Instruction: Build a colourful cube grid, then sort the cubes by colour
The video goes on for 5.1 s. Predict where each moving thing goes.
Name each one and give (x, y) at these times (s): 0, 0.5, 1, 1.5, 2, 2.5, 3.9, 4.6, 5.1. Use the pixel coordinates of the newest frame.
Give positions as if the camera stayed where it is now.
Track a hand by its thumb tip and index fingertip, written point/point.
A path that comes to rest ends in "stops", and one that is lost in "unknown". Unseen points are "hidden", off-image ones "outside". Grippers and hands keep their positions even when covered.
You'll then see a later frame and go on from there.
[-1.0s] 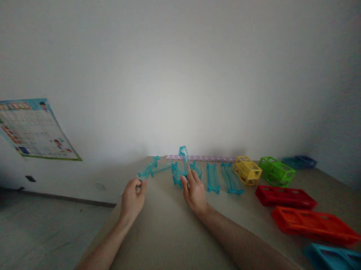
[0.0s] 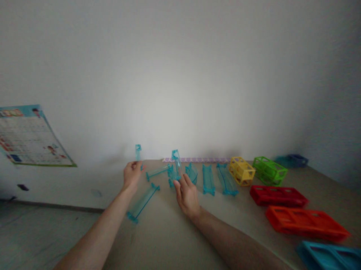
translucent teal straight track piece: (143, 202) (143, 202) (143, 202) (143, 202) (143, 202) (143, 202) (154, 199) (178, 192) (191, 185)
translucent teal curved track piece: (177, 164) (178, 163) (176, 165) (176, 168) (175, 169) (172, 171) (183, 199) stops
translucent teal curved track piece: (138, 156) (169, 168) (167, 169) (168, 169) (169, 170) (168, 175) (183, 202) stops
left hand: (142, 161)/(142, 164) (171, 176)/(171, 176) (172, 178)/(171, 177) (174, 181)/(173, 179) (173, 179)/(171, 176) (167, 175)/(158, 164) (156, 171)/(159, 169) (153, 177)/(153, 171) (148, 176)/(149, 176)
right hand: (176, 181)/(173, 180) (176, 181)/(177, 168) (175, 183)/(177, 168) (178, 182)/(177, 170) (177, 184)/(176, 172) (178, 183)/(177, 173) (178, 221)/(180, 207) (191, 201)/(190, 206) (201, 194)/(199, 201)

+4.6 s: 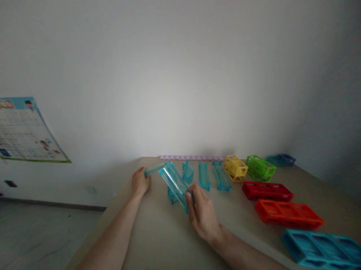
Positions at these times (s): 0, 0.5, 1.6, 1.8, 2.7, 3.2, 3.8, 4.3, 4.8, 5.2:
translucent teal straight track piece: (176, 186) (188, 179) (189, 179) (189, 179) (156, 174) (154, 173) stops
translucent teal straight track piece: (156, 167) (152, 165) (183, 177) (184, 178) (155, 177) (153, 175) stops
purple and white snake puzzle: (193, 158) (193, 158) (193, 158) (193, 158) (193, 158) (193, 158) (193, 158) (199, 157) (195, 144) (220, 116)
left hand: (150, 173)/(150, 167) (146, 172)/(146, 172) (187, 197)/(185, 196) (187, 198)/(187, 196) (152, 179)/(154, 174) (156, 174)/(155, 165) (163, 159)/(166, 156) (171, 162)/(171, 160) (165, 146)/(166, 145) (184, 165)/(190, 169)
right hand: (188, 194)/(187, 198) (197, 187)/(195, 194) (196, 186)/(192, 191) (196, 186)/(192, 191) (194, 188)/(188, 185) (189, 192)/(185, 191) (184, 205)/(177, 202) (181, 208)/(175, 203) (183, 211)/(175, 206) (193, 149)/(189, 143)

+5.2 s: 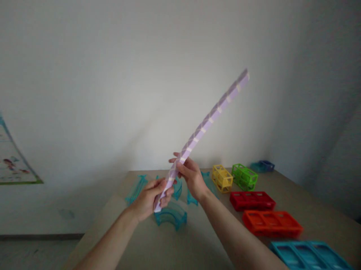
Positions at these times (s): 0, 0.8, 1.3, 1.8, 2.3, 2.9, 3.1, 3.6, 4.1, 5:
purple and white snake puzzle: (199, 133) (173, 151) (171, 153) (156, 132) (203, 178) (187, 159) (190, 157) (199, 158) (195, 156) (183, 154)
left hand: (168, 182)/(175, 186) (167, 198)/(177, 199) (163, 196)/(173, 200) (164, 191)/(174, 198) (156, 188)/(165, 192) (154, 188)/(157, 190) (154, 188)/(157, 193) (159, 190)/(167, 196) (158, 189)/(162, 188) (158, 192)/(161, 188)
right hand: (177, 165)/(173, 158) (164, 179)/(171, 181) (160, 185)/(166, 186) (161, 190)/(163, 187) (164, 190)/(160, 180) (161, 182)/(161, 178) (160, 183)/(161, 182) (164, 185)/(163, 180) (162, 176)/(162, 177) (165, 174)/(165, 168)

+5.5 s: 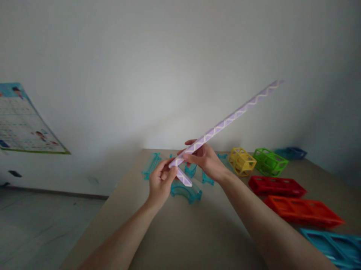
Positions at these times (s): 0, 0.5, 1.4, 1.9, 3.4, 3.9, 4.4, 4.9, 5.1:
purple and white snake puzzle: (217, 129) (221, 131) (222, 131) (227, 135) (224, 141) (218, 132) (184, 143) (195, 148) (194, 150)
left hand: (177, 167)/(175, 160) (181, 170)/(178, 165) (173, 166)/(175, 166) (174, 165)/(174, 164) (174, 164)/(173, 163) (179, 168)/(175, 165) (180, 180)/(182, 170) (172, 176)/(178, 174) (176, 180)/(177, 174)
right hand: (182, 155)/(184, 147) (180, 157)/(186, 161) (180, 152)/(186, 155) (179, 151)/(179, 152) (181, 160)/(187, 167) (181, 161)/(185, 166) (176, 164)/(182, 173) (176, 154)/(186, 168) (177, 153)/(185, 168)

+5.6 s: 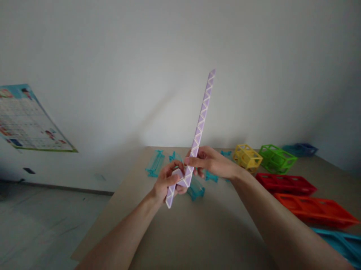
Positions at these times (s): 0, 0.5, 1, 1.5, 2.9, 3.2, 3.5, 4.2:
purple and white snake puzzle: (197, 137) (199, 131) (198, 139) (208, 135) (208, 129) (217, 144) stops
left hand: (180, 178)/(183, 172) (190, 180)/(183, 170) (187, 177)/(179, 167) (178, 165)/(167, 165) (181, 166)/(183, 164) (173, 160)/(175, 169) (173, 160)/(174, 170) (185, 171)/(174, 153)
right hand: (185, 159)/(189, 170) (187, 169)/(189, 167) (183, 156)/(188, 164) (188, 143)/(190, 149) (182, 152)/(182, 155) (180, 161)/(180, 153) (182, 163)/(180, 155) (196, 156)/(197, 143)

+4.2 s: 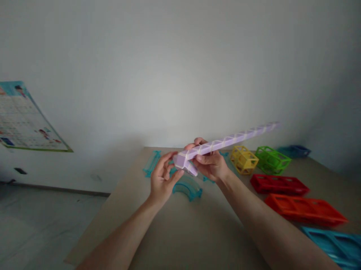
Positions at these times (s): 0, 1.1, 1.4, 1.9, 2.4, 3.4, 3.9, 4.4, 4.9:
purple and white snake puzzle: (214, 146) (202, 147) (212, 127) (228, 173) (205, 208) (206, 218) (198, 216) stops
left hand: (183, 171)/(173, 154) (171, 159)/(169, 151) (146, 112)/(175, 115) (197, 130)/(210, 130) (193, 175)/(194, 169) (184, 178)/(192, 163) (173, 157)/(183, 161) (194, 176)/(188, 165) (194, 178)/(189, 165)
right hand: (195, 157)/(195, 144) (193, 150)/(191, 136) (206, 134)/(200, 125) (221, 145)/(199, 160) (200, 175)/(188, 186) (202, 176)/(190, 192) (192, 187)/(189, 197) (192, 181)/(189, 197) (194, 182)/(187, 198)

